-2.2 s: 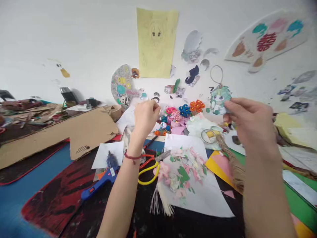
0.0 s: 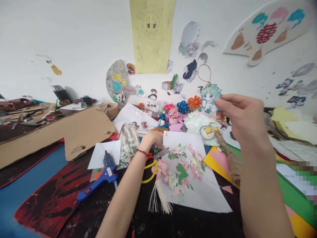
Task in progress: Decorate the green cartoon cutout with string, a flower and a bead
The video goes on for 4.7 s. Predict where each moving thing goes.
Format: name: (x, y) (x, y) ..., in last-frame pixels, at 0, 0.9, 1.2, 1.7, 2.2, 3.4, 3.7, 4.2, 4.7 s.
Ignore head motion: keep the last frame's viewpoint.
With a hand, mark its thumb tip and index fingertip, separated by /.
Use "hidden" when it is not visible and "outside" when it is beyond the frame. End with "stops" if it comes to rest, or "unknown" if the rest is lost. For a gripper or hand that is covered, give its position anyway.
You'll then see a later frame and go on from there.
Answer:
green cartoon cutout with twine loop: (210, 99) (207, 100) (208, 100) (208, 100) (209, 100) (202, 98) (201, 100) (202, 100) (205, 102)
strand of jute twine: (206, 132) (206, 132) (206, 132) (206, 132) (206, 132) (192, 120) (193, 124) (193, 125) (194, 130)
cream tassel: (159, 196) (158, 185) stops
left hand: (165, 145)/(164, 143) (160, 137)/(159, 137) (162, 130)/(162, 125) (167, 127)/(167, 129) (173, 140)/(173, 135) (182, 115)/(182, 118) (184, 121)/(186, 124) (186, 118)/(185, 121) (182, 115)/(183, 118)
right hand: (214, 102)/(216, 101) (212, 103)/(213, 103) (212, 103)/(214, 102) (213, 103)/(215, 102) (214, 103)/(215, 103) (202, 100)/(201, 102) (199, 102)/(202, 107) (202, 101)/(202, 104) (204, 100)/(204, 103)

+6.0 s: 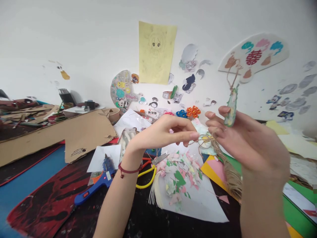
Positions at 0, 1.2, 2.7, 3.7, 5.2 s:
green cartoon cutout with twine loop: (232, 107) (263, 103) (266, 104) outside outside
scissors with yellow and red handles: (151, 165) (151, 165) (152, 170) (176, 171) (182, 175)
strand of jute twine: (206, 137) (265, 143) (228, 139) (225, 140) (221, 140)
left hand: (202, 138)/(197, 144) (218, 161)/(212, 164) (140, 179)/(143, 171) (185, 187)/(177, 172) (191, 189)/(180, 185)
right hand: (226, 112)/(226, 112) (253, 114)/(257, 108) (259, 107)/(260, 111) (298, 117)/(305, 112) (298, 131)/(294, 115)

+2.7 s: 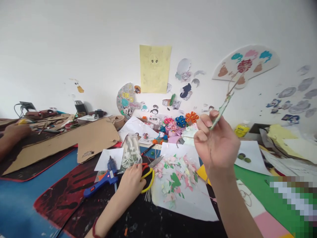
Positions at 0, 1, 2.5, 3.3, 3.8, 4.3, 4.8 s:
green cartoon cutout with twine loop: (220, 112) (255, 115) (245, 117) (245, 117) (246, 116) (245, 116) (250, 114)
scissors with yellow and red handles: (149, 170) (163, 166) (168, 170) (165, 172) (165, 173) (164, 175) (157, 169)
strand of jute twine: (203, 140) (202, 141) (197, 142) stops
left hand: (139, 177)/(142, 171) (169, 179)/(165, 168) (173, 181)/(167, 179) (172, 181)/(161, 183) (170, 185)/(159, 184) (170, 187)/(158, 187) (163, 177)/(157, 184)
right hand: (217, 115)/(218, 117) (239, 122)/(244, 118) (233, 132)/(236, 120) (236, 126)/(235, 121) (237, 124)/(234, 121) (235, 127)/(234, 121) (242, 125)/(240, 118)

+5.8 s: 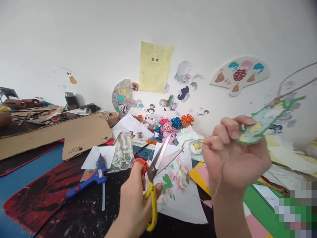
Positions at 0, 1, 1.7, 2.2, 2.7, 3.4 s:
green cartoon cutout with twine loop: (265, 121) (225, 123) (211, 111) (204, 111) (197, 115) (193, 139)
scissors with yellow and red handles: (152, 173) (143, 143) (171, 113) (164, 118) (137, 150) (129, 169)
strand of jute twine: (199, 141) (185, 140) (197, 133) (193, 132) (200, 153) (189, 160)
left hand: (156, 180)/(149, 170) (173, 143)/(160, 144) (198, 122)/(182, 122) (190, 125)/(179, 126) (142, 161)/(138, 145) (130, 188)/(120, 167)
right hand: (250, 127)/(251, 125) (221, 125)/(222, 129) (212, 115)/(211, 117) (209, 113)/(206, 120) (204, 117)/(202, 121) (193, 144)/(196, 138)

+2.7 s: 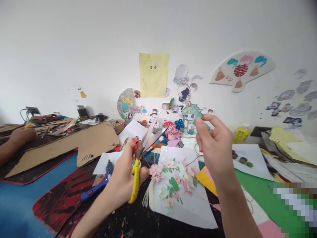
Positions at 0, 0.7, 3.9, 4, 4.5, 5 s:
green cartoon cutout with twine loop: (191, 118) (176, 143) (200, 152) (197, 152) (201, 141) (247, 114)
scissors with yellow and red handles: (139, 154) (131, 172) (146, 181) (146, 181) (145, 177) (168, 124)
strand of jute twine: (197, 153) (184, 161) (193, 168) (192, 168) (194, 159) (215, 141)
left hand: (143, 164)/(140, 149) (133, 189)/(124, 171) (147, 201)/(139, 198) (147, 202)/(139, 198) (151, 192)/(140, 192) (180, 128)/(178, 133)
right hand: (197, 120)/(196, 122) (186, 146)/(188, 140) (199, 156)/(197, 151) (199, 156)/(198, 151) (204, 143)/(202, 144) (246, 124)/(242, 132)

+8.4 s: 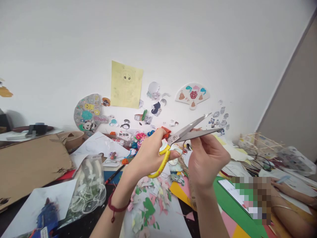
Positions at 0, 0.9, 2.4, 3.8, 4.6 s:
scissors with yellow and red handles: (171, 140) (172, 140) (157, 126) (154, 139) (159, 140)
strand of jute twine: (185, 145) (188, 145) (169, 144) (177, 141) (177, 141)
left hand: (173, 151)/(168, 142) (179, 150)/(166, 145) (174, 137)/(162, 136) (157, 152)/(151, 144) (158, 151)/(153, 147)
right hand: (191, 133)/(192, 132) (193, 133)/(194, 132) (169, 141)/(167, 141) (182, 134)/(179, 133) (185, 134)/(183, 131)

